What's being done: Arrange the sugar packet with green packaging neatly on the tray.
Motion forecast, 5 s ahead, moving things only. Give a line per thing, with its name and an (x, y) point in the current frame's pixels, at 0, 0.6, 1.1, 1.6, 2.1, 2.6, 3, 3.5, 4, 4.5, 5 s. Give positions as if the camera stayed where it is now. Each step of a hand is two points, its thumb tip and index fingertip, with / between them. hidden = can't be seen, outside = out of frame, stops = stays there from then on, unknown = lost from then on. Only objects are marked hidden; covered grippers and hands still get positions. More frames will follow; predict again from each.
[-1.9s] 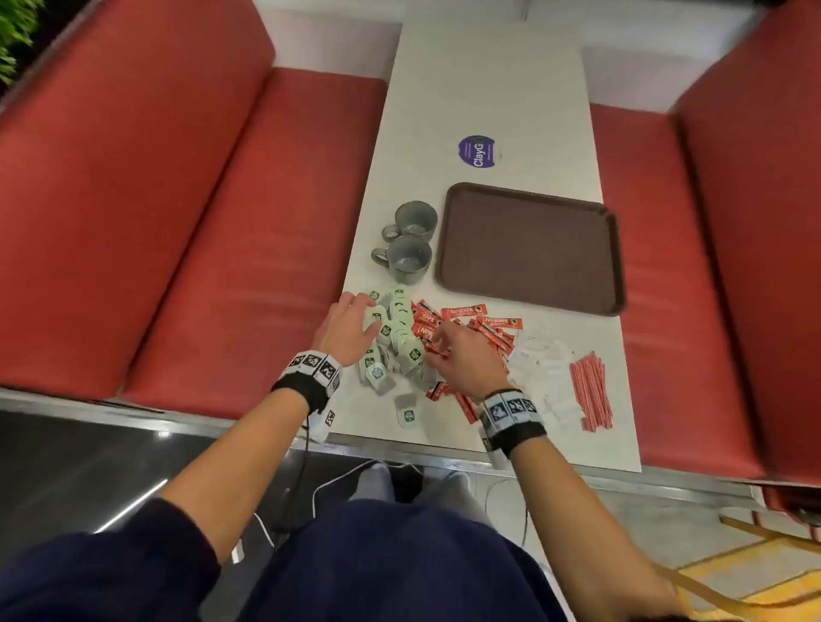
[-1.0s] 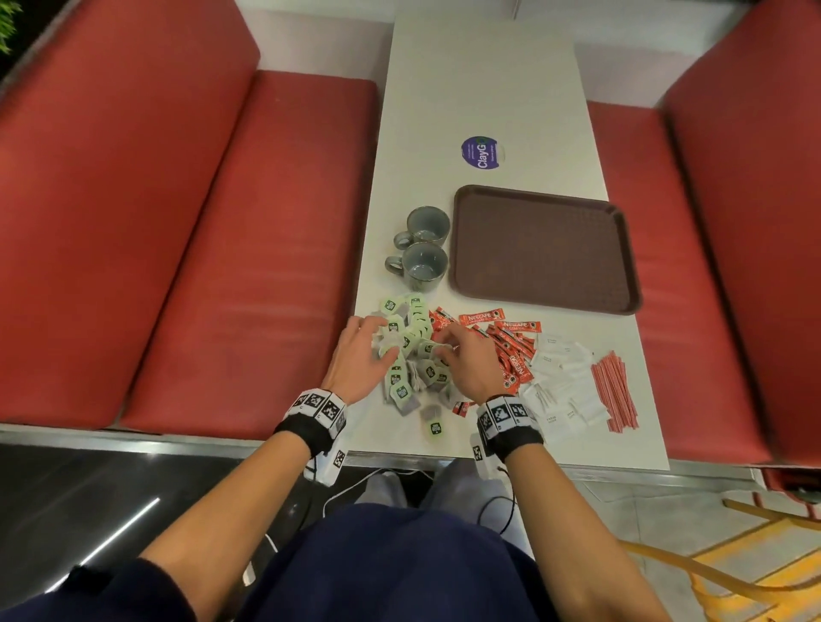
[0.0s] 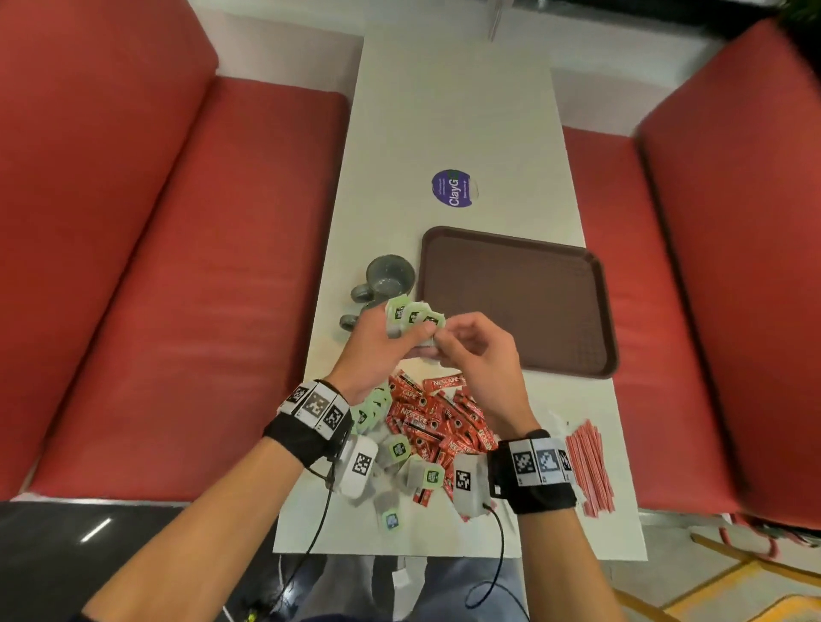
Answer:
green packet: (434, 322) (450, 241) (440, 236) stops
green packet: (414, 317) (406, 272) (407, 250) (432, 255) (472, 244) (459, 239) hidden hidden hidden hidden (457, 231)
green packet: (398, 312) (381, 282) (378, 253) (402, 267) (389, 230) (424, 205) (457, 216) (472, 232) (456, 246) stops
green packet: hidden hidden hidden hidden hidden hidden (442, 213) (442, 230) (439, 250) (436, 247) (434, 244)
left hand: (428, 325)/(430, 318) (409, 271)/(409, 268) (406, 243)/(398, 254) (433, 249)/(424, 263) (413, 214)/(403, 227) (433, 179)/(432, 189) (459, 205)/(452, 210) (446, 219)/(446, 232) (437, 243)/(430, 223) (452, 246)/(451, 242) (449, 261)/(447, 248)
right hand: (443, 331)/(446, 328) (460, 244)/(465, 238) (448, 239)/(457, 233) (433, 263)/(429, 274) (474, 256)/(478, 252) (463, 245)/(470, 244) (472, 211)/(463, 225) (478, 229)/(484, 231) (468, 244)/(472, 243) (467, 246)/(472, 241) (465, 247)/(467, 239)

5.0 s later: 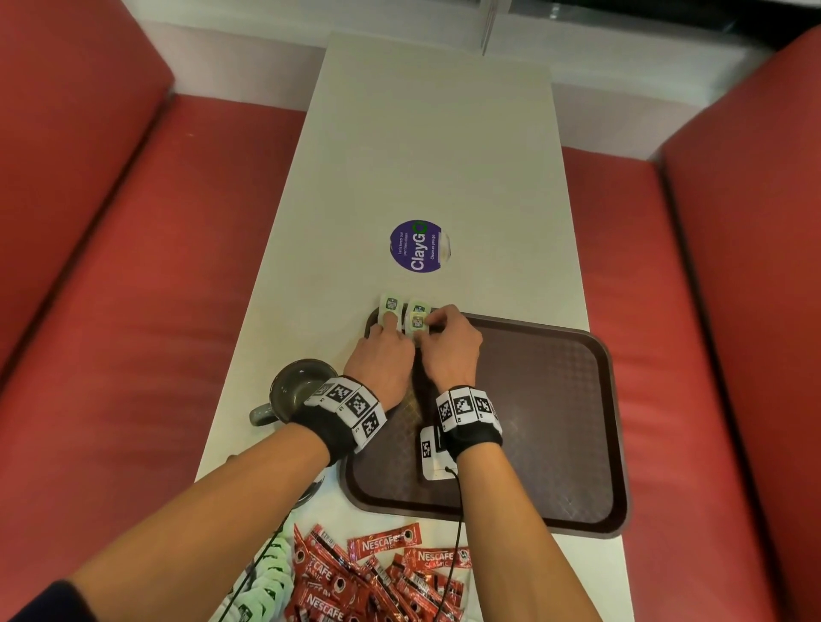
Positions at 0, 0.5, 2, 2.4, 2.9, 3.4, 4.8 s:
green packet: hidden hidden hidden hidden hidden outside (388, 384)
left hand: (398, 358)/(398, 337) (403, 350)/(394, 335) outside outside outside outside/(277, 619) (305, 465)/(304, 432)
right hand: (424, 333)/(426, 323) (423, 334)/(424, 325) outside outside outside outside (394, 391)/(401, 389)

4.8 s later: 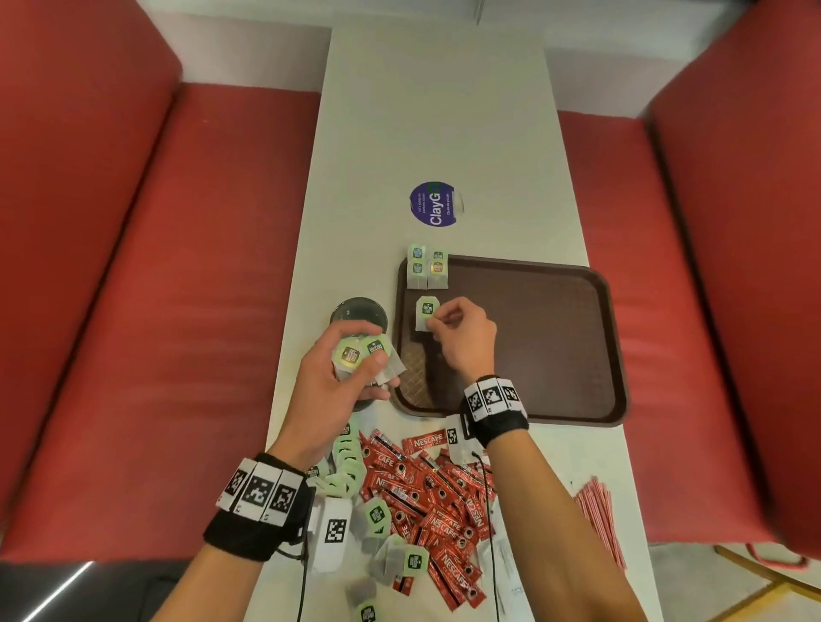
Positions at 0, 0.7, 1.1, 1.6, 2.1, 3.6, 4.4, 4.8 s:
green packet: (426, 313) (414, 281) stops
green packet: (380, 353) (376, 344) (379, 343) (399, 366) (457, 292) (436, 281) stops
green packet: (349, 355) (344, 344) (341, 344) (361, 362) (353, 359) (380, 349) (434, 339) (422, 285)
left hand: (382, 354)/(377, 333) (380, 344)/(371, 326) (381, 342)/(363, 324) (405, 362)/(388, 343) (381, 361)/(371, 331) (388, 358)/(386, 344) (389, 359)/(386, 352) (359, 366)/(367, 340)
right hand: (430, 319)/(437, 316) (433, 288)/(426, 281) (417, 276)/(415, 291) (411, 379)/(429, 376) (464, 300)/(473, 295) (419, 305)/(415, 318) (440, 358)/(452, 353) (433, 296)/(434, 289)

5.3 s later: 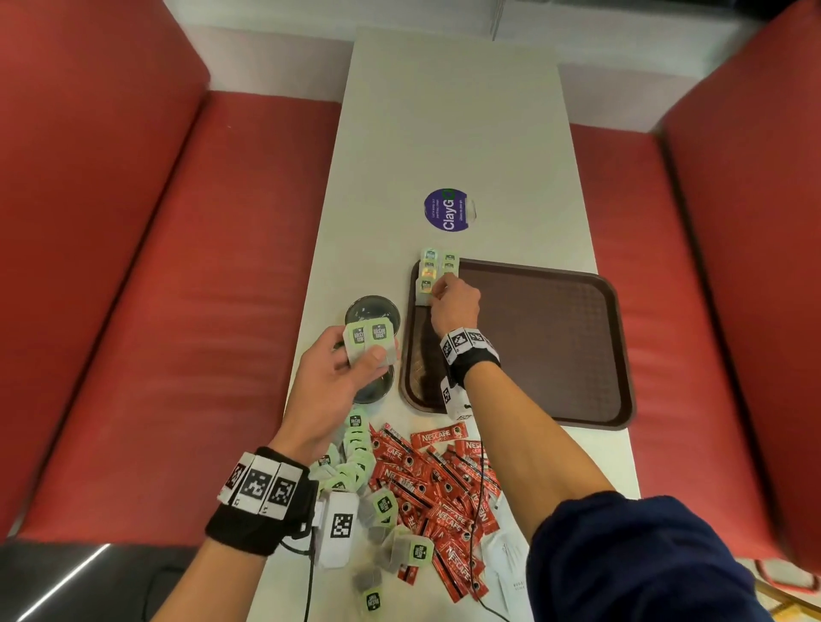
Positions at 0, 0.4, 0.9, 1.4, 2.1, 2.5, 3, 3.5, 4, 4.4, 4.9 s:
green packet: (381, 337) (388, 330) (443, 313) (429, 300) stops
green packet: (358, 339) (360, 332) (390, 331) (395, 342) (406, 329) (438, 312) (428, 310) stops
green packet: (371, 596) (371, 596) (371, 596) (371, 596) (371, 596) (371, 596) (371, 596) (371, 596) (367, 608) (342, 589) (314, 583)
left hand: (377, 353)/(371, 335) (385, 346)/(376, 328) (392, 336)/(402, 332) (395, 349)/(384, 337) (398, 344)/(393, 332) (367, 358)/(370, 350) (327, 419)/(331, 411) (302, 474)/(302, 475) (374, 602)/(356, 568) (345, 594)/(344, 587) (307, 568)/(327, 555)
right hand: (440, 298)/(436, 294) (419, 299)/(412, 315) (452, 330)/(456, 323) (437, 310)/(440, 309) (415, 342)/(424, 334) (442, 320)/(449, 317) (432, 320)/(439, 317) (391, 423)/(394, 429) (389, 563)/(400, 529) (381, 558)/(397, 530) (368, 529)/(391, 501)

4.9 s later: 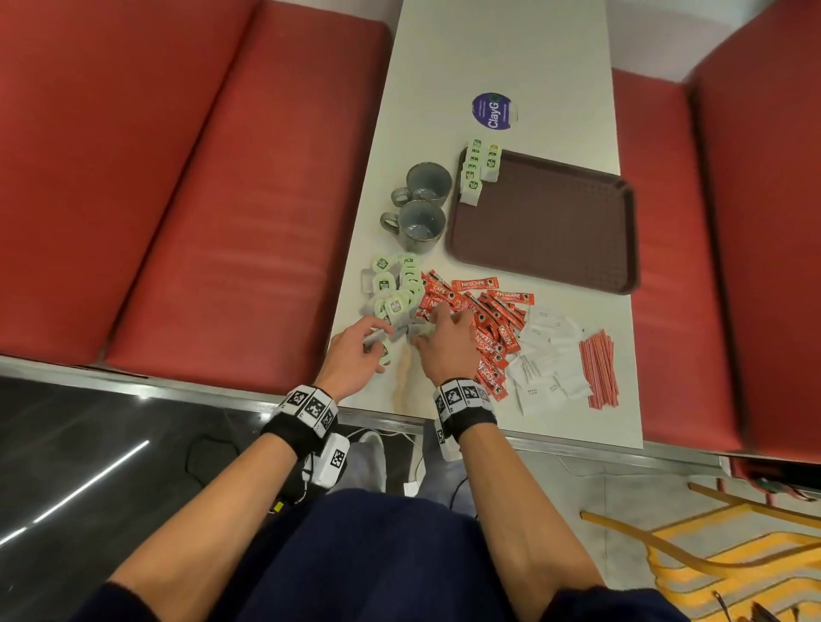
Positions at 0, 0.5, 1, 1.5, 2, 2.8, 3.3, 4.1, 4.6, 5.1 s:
green packet: hidden hidden hidden (520, 228) (516, 174) (491, 169) (497, 152) stops
green packet: hidden hidden hidden (486, 217) (492, 184) (477, 174) (490, 158) (507, 166) (490, 179) (491, 174)
green packet: hidden hidden hidden hidden hidden hidden (459, 166) (467, 188) (462, 181) (470, 170)
green packet: (382, 351) (400, 318) hidden hidden hidden hidden hidden hidden hidden hidden
left hand: (375, 344)/(393, 334) (395, 303)/(411, 298) (464, 279)/(470, 278) (504, 212)/(502, 211) (490, 184)/(488, 173) (473, 170)/(461, 165) (484, 147)/(477, 149) (464, 187)/(469, 169) (462, 180)/(463, 161) (470, 175)/(468, 147)
right hand: (417, 338)/(437, 319) (440, 311)/(459, 296) (452, 293)/(465, 264) (515, 232)/(522, 237) (517, 177)/(526, 169) (493, 172)/(507, 160) (501, 150)/(494, 166) (510, 168)/(521, 167) (499, 183)/(505, 181) (509, 130)/(500, 145)

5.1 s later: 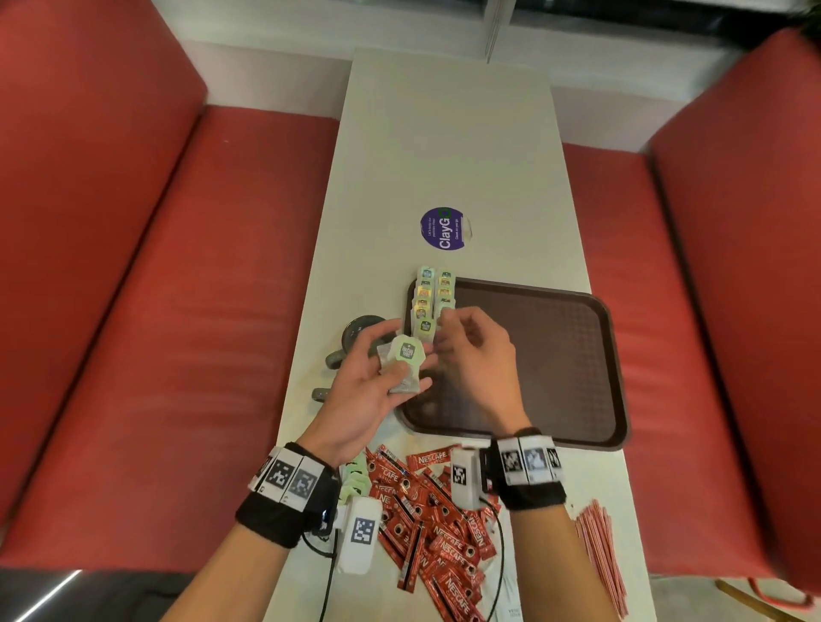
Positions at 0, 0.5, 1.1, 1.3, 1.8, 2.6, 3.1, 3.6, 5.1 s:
green packet: (407, 357) (441, 361) (447, 324) stops
green packet: hidden (412, 371) (408, 368) (398, 366) (391, 362) (391, 360) (411, 358) (436, 369) (442, 335)
green packet: hidden hidden hidden hidden hidden hidden (386, 359) (413, 379) (405, 369)
left hand: (405, 370)/(402, 330) (420, 376)/(414, 351) (404, 369)/(403, 352) (393, 367)/(393, 351) (389, 364)/(384, 348) (386, 359)/(384, 343) (397, 363)/(395, 342) (412, 373)/(416, 364) (396, 370)/(391, 355)
right hand: (448, 313)/(441, 324) (444, 360)/(442, 359) (447, 325)/(458, 319) (447, 324)/(459, 318) (417, 345)/(427, 339) (445, 329)/(457, 318) (451, 308)/(450, 311) (453, 374)/(446, 370) (447, 334)/(453, 327)

